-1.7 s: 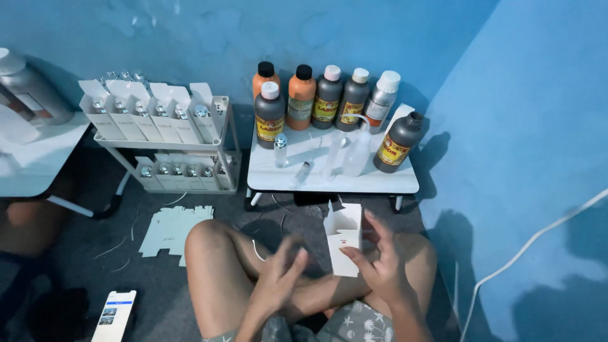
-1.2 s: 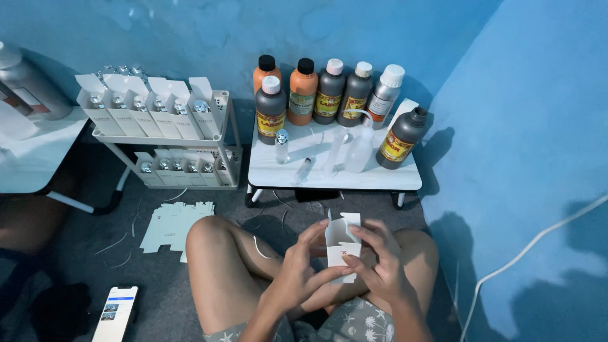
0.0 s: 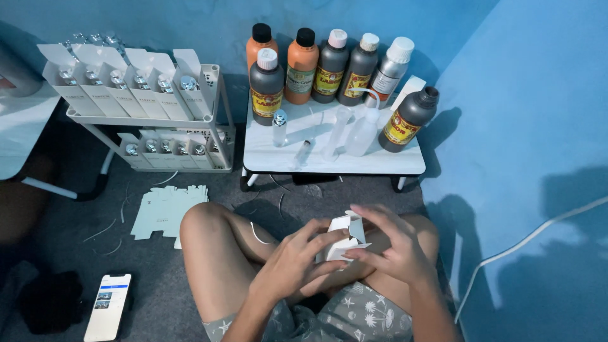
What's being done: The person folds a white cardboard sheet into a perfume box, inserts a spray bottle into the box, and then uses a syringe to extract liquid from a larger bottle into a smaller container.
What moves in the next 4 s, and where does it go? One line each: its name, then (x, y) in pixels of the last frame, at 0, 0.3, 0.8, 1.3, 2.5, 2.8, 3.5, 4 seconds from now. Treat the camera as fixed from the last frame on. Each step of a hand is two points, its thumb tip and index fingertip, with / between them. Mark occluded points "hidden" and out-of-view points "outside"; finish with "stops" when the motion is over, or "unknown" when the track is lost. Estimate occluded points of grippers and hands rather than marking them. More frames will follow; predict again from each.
white cardboard perfume box: (344, 238) (347, 238) (354, 240) (342, 233) (342, 233) (342, 233) (339, 226) (333, 224)
left hand: (342, 264)/(344, 231) (342, 262)/(347, 232) (347, 272)/(334, 226) (340, 261)/(328, 222) (337, 254)/(345, 231) (333, 249)/(346, 234) (334, 246)/(354, 236) (339, 247)/(350, 238)
right hand: (350, 253)/(356, 209) (355, 256)/(352, 236) (355, 260)/(380, 233) (352, 262)/(370, 230) (360, 268)/(354, 244) (367, 255)/(364, 241) (362, 249)/(372, 244) (363, 248)/(367, 248)

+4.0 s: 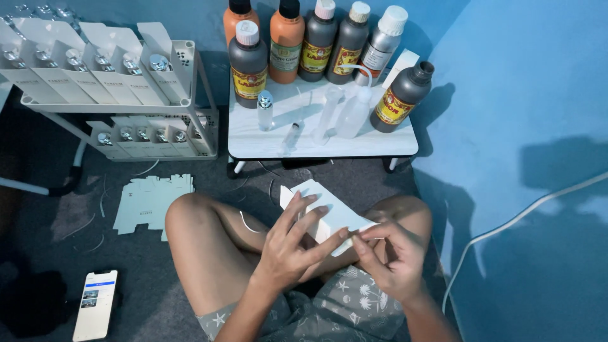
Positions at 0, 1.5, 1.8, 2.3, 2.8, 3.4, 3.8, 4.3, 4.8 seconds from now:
white cardboard perfume box: (326, 216) (326, 211) (336, 217) (343, 220) (343, 222) (343, 224) (346, 229) (328, 233) (331, 243)
left hand: (333, 241)/(344, 232) (331, 237)/(343, 223) (329, 235)/(334, 213) (337, 240)/(341, 215) (339, 241)/(345, 214) (333, 238)/(341, 220) (337, 244)/(349, 221) (332, 270)/(328, 212) (344, 278)/(337, 220)
right hand: (358, 240)/(361, 239) (358, 237)/(359, 227) (343, 242)/(350, 220) (346, 240)/(348, 228) (346, 240)/(343, 232) (350, 247)/(356, 225) (356, 253)/(370, 234) (332, 272)/(332, 256) (350, 249)/(347, 230)

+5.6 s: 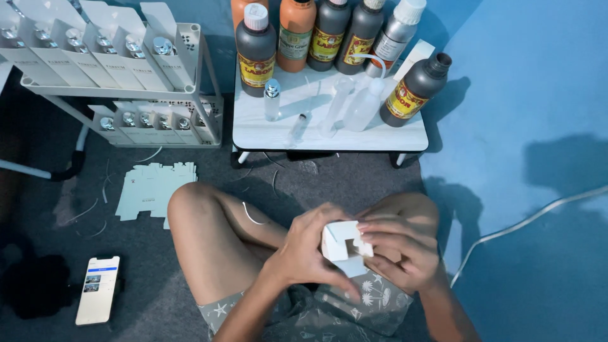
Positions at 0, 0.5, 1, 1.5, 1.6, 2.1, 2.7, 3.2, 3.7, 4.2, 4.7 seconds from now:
white cardboard perfume box: (346, 244) (352, 250) (349, 251) (348, 251) (346, 249) (343, 245) (348, 254) (348, 255) (347, 257) (345, 250) (343, 247)
left hand: (354, 299)/(347, 217) (355, 265)/(355, 252) (357, 256)/(359, 251) (354, 260)/(347, 240) (350, 258)/(347, 236) (348, 257)/(354, 214) (359, 259)/(359, 275) (360, 268)/(353, 240) (348, 268)/(351, 240) (350, 260)/(343, 255) (344, 259)/(338, 251)
right hand: (365, 259)/(365, 239) (374, 264)/(374, 244) (373, 266)/(367, 249) (368, 267)/(364, 252) (369, 263)/(366, 251) (374, 267)/(356, 243) (375, 270)/(367, 253) (373, 262)/(362, 251) (369, 261)/(360, 253) (370, 254)/(360, 245) (364, 256)/(352, 244)

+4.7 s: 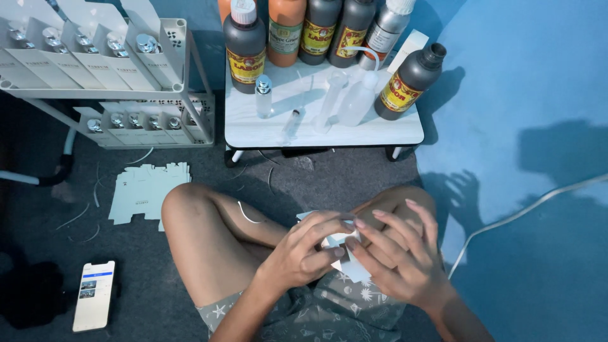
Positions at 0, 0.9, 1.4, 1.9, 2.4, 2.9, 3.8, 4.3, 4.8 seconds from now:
white cardboard perfume box: (340, 247) (347, 223) (355, 214) (357, 212) (347, 223) (345, 226) (335, 231) (340, 237) (341, 237)
left hand: (341, 259)/(336, 251) (343, 253)/(335, 235) (331, 240)/(338, 229) (348, 235)/(348, 232) (334, 256)/(345, 232) (337, 243)/(344, 230) (341, 240)/(342, 234) (337, 248)/(344, 228) (340, 245)/(343, 237)
right hand: (362, 255)/(350, 243) (354, 250)/(351, 244) (356, 250)/(353, 239) (357, 244)/(354, 237) (357, 244)/(351, 229) (362, 237)/(356, 220) (337, 258)/(355, 225) (337, 261)/(352, 224) (338, 265)/(348, 216)

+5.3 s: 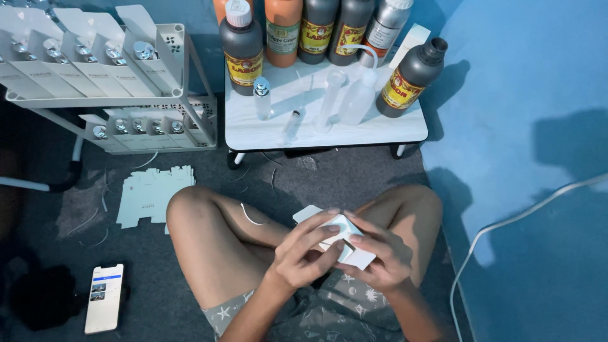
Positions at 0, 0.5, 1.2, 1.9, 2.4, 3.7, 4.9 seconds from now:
white cardboard perfume box: (337, 237) (334, 235) (336, 234) (338, 232) (331, 235) (312, 240) (321, 244)
left hand: (341, 246)/(336, 246) (337, 244)/(331, 250) (336, 239)/(332, 241) (347, 254)/(341, 240) (341, 254)/(340, 234) (330, 255)/(329, 233) (342, 264)/(342, 239)
right hand: (338, 265)/(352, 237) (336, 264)/(347, 235) (339, 255)/(349, 229) (349, 252)/(361, 224) (355, 253)/(363, 230) (347, 251)/(341, 244) (349, 255)/(368, 234)

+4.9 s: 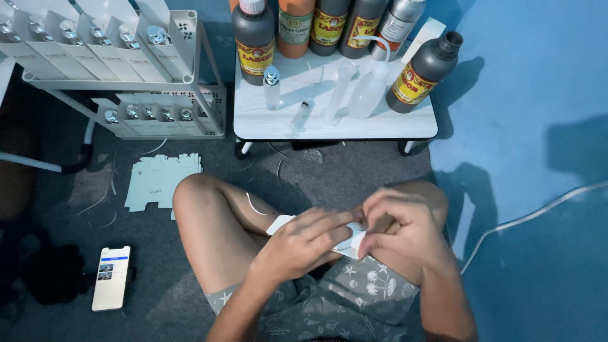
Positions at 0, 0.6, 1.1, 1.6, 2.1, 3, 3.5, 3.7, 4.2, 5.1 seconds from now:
white cardboard perfume box: (325, 237) (318, 202) (309, 169) (308, 174) (307, 173) (300, 174) (298, 168) (299, 169) (300, 173) (267, 183)
left hand: (345, 257)/(347, 232) (338, 214)/(336, 200) (325, 179)/(305, 165) (313, 182)/(312, 161) (310, 177)/(310, 160) (306, 178)/(308, 162) (305, 177)/(308, 158) (306, 176)/(308, 156) (307, 178)/(306, 155) (246, 169)/(261, 167)
right hand: (352, 248)/(372, 229) (342, 214)/(347, 191) (315, 185)/(313, 169) (319, 186)/(317, 174) (316, 188)/(315, 176) (305, 186)/(306, 179) (306, 173)/(303, 165) (306, 179)/(306, 167) (309, 189)/(315, 175) (274, 205)/(290, 183)

